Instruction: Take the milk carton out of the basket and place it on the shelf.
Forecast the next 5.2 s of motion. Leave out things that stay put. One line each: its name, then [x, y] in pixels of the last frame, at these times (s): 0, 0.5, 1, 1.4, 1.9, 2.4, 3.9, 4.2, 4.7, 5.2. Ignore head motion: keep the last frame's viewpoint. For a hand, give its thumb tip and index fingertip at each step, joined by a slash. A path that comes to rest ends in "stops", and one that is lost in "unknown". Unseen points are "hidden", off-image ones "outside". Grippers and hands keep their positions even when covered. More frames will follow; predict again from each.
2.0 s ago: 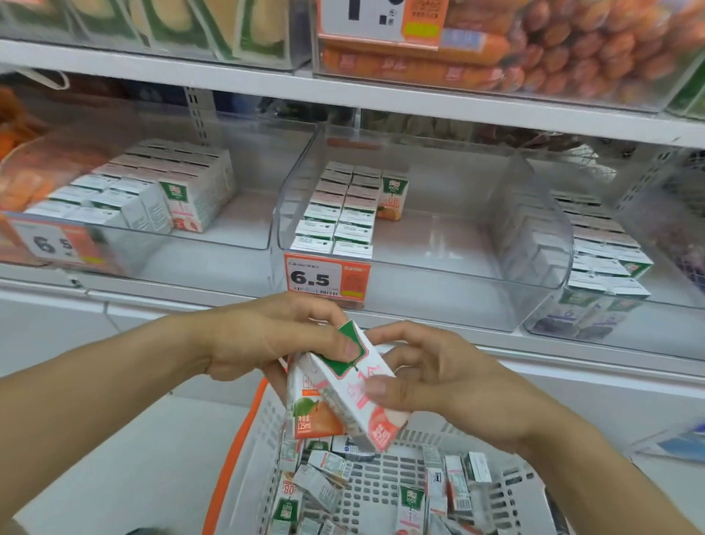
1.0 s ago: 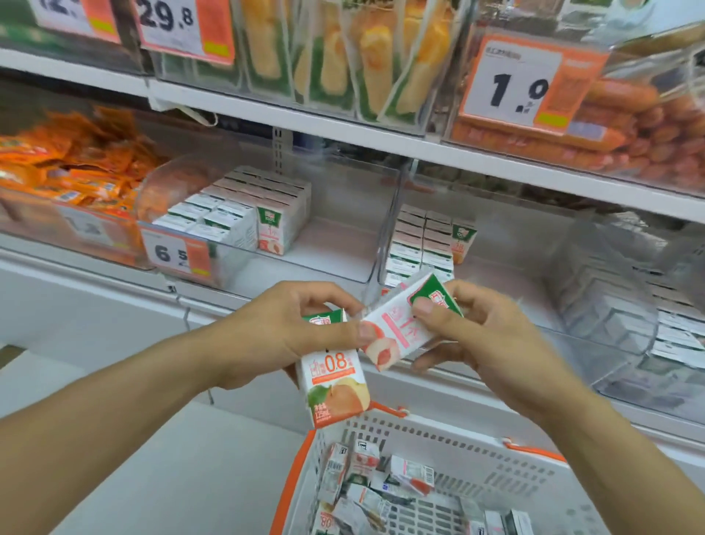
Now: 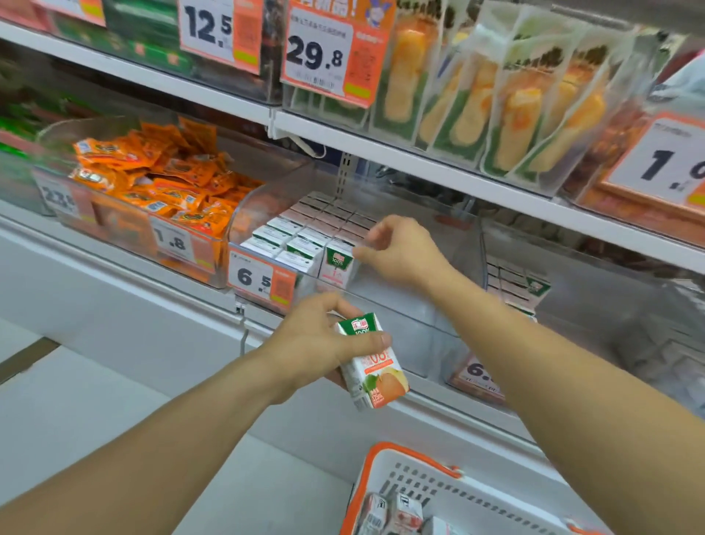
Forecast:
orange juice carton: [372, 362] [555, 390] [549, 302] [533, 309] stops
purple grape juice carton: hidden hidden hidden hidden hidden outside outside [565, 523] [558, 440] [597, 496]
purple grape juice carton: hidden hidden hidden hidden outside outside outside outside [665, 501] outside
left hand: [390, 341]/[363, 323] [590, 326]/[573, 298] [534, 378]/[496, 268] [532, 377]/[494, 273] [579, 483]/[583, 457] outside outside outside/[600, 528] [634, 477]/[598, 460] outside/[626, 507]
right hand: [351, 254]/[369, 247] [562, 380]/[544, 349] [548, 312]/[567, 293] [555, 303]/[579, 285] outside outside outside outside/[594, 508] [635, 533]/[587, 484] outside/[633, 461]

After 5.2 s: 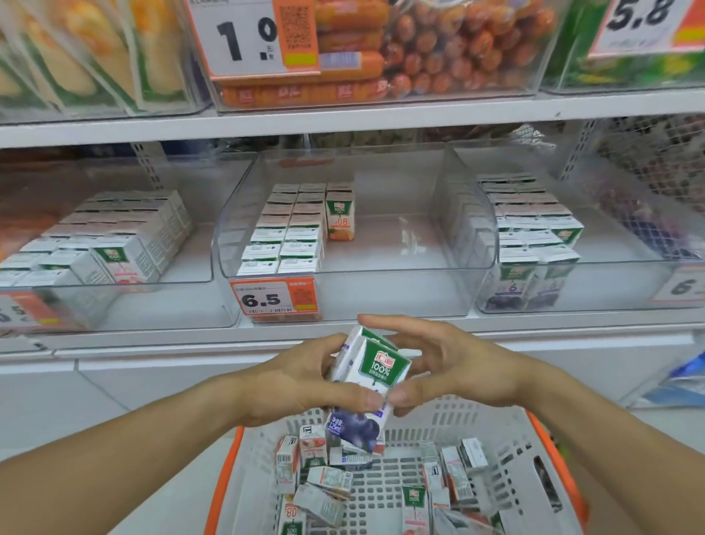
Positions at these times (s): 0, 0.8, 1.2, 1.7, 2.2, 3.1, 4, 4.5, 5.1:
purple grape juice carton: [345, 362] [371, 337] [462, 292] [628, 192] [585, 226] [573, 242] [573, 242] hidden hidden
purple grape juice carton: [368, 395] [412, 356] [493, 331] [652, 228] [619, 243] [587, 280] stops
pink peach drink carton: [363, 440] [363, 440] [363, 440] [363, 440] [363, 440] [363, 440] [363, 440] [369, 452] [376, 506]
left hand: [373, 405]/[381, 359] [394, 358]/[388, 341] [447, 309]/[433, 287] [432, 288]/[427, 265] [427, 285]/[426, 283] [425, 287]/[425, 283] [365, 455]/[358, 419] [372, 460]/[367, 436] [374, 497]/[372, 505]
right hand: [390, 396]/[358, 321] [421, 328]/[406, 321] [519, 325]/[505, 280] [646, 240]/[648, 187] [616, 257]/[582, 220] [585, 249]/[590, 237] outside/[452, 500] outside/[444, 499] [434, 524]/[437, 494]

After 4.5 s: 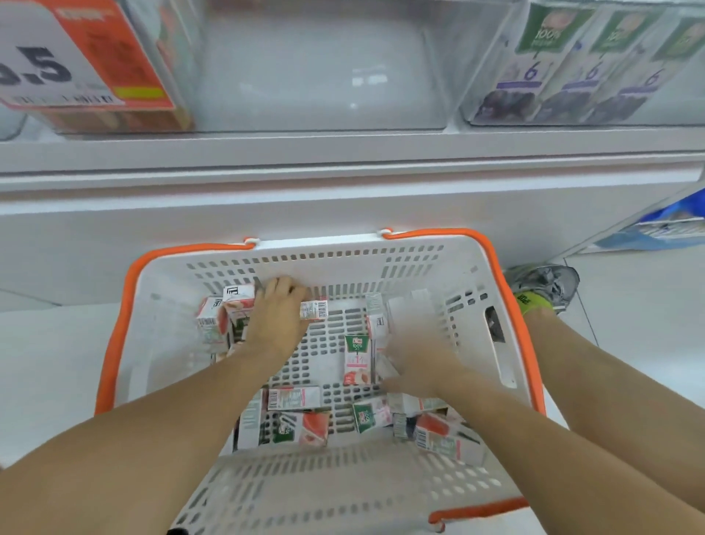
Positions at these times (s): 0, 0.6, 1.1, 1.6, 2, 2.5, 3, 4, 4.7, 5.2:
pink peach drink carton: [308, 310] [311, 369] [255, 392] [241, 389] [238, 344] outside [114, 115] [1, 67] outside hidden
pink peach drink carton: hidden [380, 341] [310, 348] [317, 341] [301, 312] [205, 146] [212, 147] [139, 61] outside hidden
left hand: [312, 317]/[307, 294] [309, 359]/[308, 364] [264, 370]/[270, 378] [249, 367]/[255, 368] [242, 314]/[268, 307] outside/[66, 86] [62, 64]/[131, 98] [101, 79]/[198, 75] unknown
right hand: [379, 383]/[386, 347] [374, 375]/[379, 346] [325, 358]/[343, 342] [311, 350]/[329, 364] [299, 347]/[321, 335] [126, 276]/[159, 114] [58, 172]/[113, 100] [98, 180]/outside outside unknown

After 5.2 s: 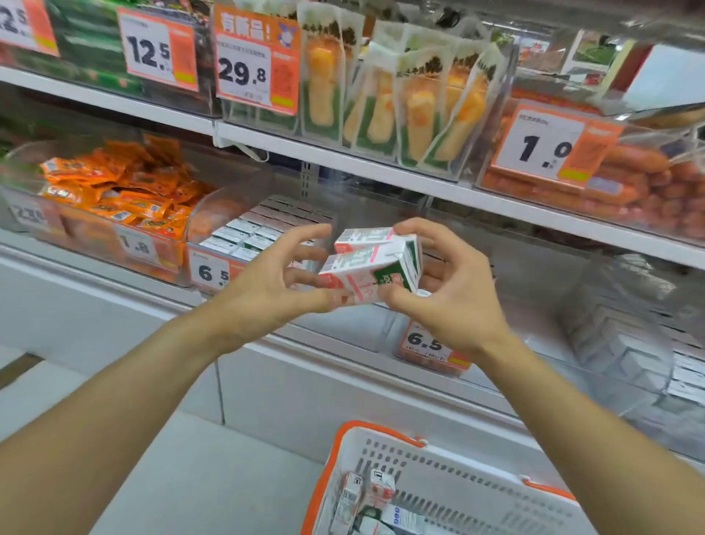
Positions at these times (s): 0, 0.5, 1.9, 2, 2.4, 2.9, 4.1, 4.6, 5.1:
pink peach drink carton: [372, 240] [308, 229] [291, 265] [291, 265] hidden hidden hidden hidden hidden
pink peach drink carton: [369, 274] [292, 257] [274, 291] stops
orange juice carton: outside outside outside outside outside [381, 534] [494, 402] [464, 435] [471, 465]
pink peach drink carton: outside outside outside outside outside outside [407, 377] [413, 384] [423, 398]
left hand: [347, 302]/[337, 229] [263, 315]/[248, 253] [326, 400]/[332, 396] [349, 473]/[355, 468] outside outside [447, 369]/[448, 395] [453, 403]/[449, 404] [448, 420]/[433, 408]
right hand: [387, 295]/[392, 240] [294, 256]/[295, 225] [392, 424]/[395, 423] [401, 488]/[402, 484] outside outside/[398, 533] [506, 442]/[534, 436] [463, 497]/[481, 454] [480, 481]/[480, 412]

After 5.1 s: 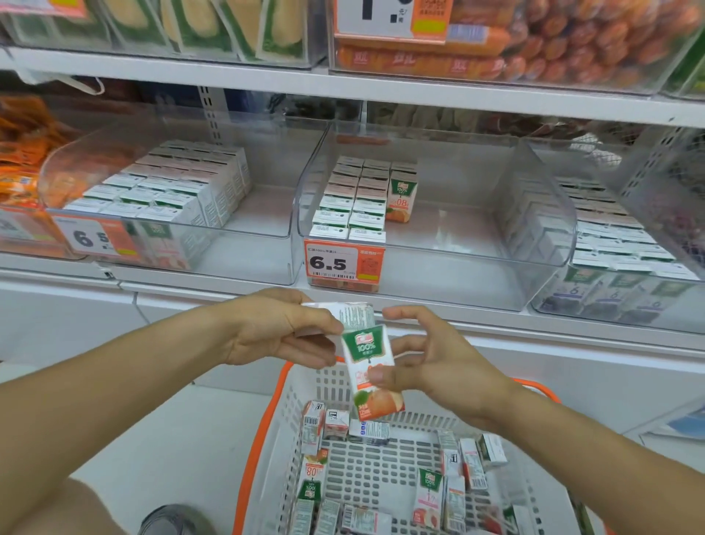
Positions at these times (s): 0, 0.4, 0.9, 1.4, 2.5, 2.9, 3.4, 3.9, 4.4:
orange juice carton: [371, 371] [444, 227] [403, 204] stops
pink peach drink carton: [339, 320] [334, 316] [322, 291] [321, 278] [245, 164] [256, 173] stops
pink peach drink carton: [327, 517] [327, 517] [327, 517] [327, 517] [327, 517] [327, 517] [327, 517] [327, 517] outside
left hand: [342, 334]/[338, 326] [337, 305]/[323, 292] [336, 277]/[316, 276] [327, 255]/[320, 281] [247, 172]/[250, 142] [248, 167]/[254, 139] [244, 193]/[240, 191] [333, 504]/[330, 482] [340, 509]/[327, 490]
right hand: [373, 383]/[379, 321] [449, 243]/[468, 208] [397, 214]/[406, 189] [354, 259]/[352, 223] [321, 248]/[335, 218] [317, 247]/[329, 216] [330, 262]/[348, 206] [401, 508]/[404, 493] [369, 533]/[369, 498]

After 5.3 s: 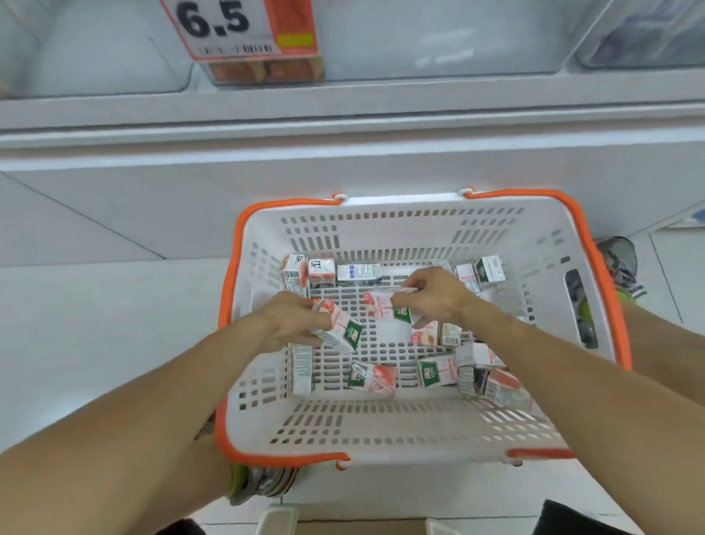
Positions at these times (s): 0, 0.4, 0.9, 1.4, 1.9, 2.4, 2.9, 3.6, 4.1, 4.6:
pink peach drink carton: [338, 325] [277, 233] [139, 36] [227, 32] [268, 149] [199, 87] outside outside outside outside
pink peach drink carton: [390, 306] [405, 183] outside [309, 58] [337, 123] [259, 172] outside outside outside outside
left hand: [332, 328]/[325, 318] [266, 267]/[301, 237] outside/[231, 69] [301, 16]/[336, 68] [324, 118]/[330, 143] [280, 205]/[271, 91] outside outside outside outside
right hand: [390, 300]/[400, 296] [417, 164]/[405, 163] outside outside/[347, 51] [344, 44]/[336, 90] [250, 161]/[275, 65] outside [262, 20]/outside outside outside

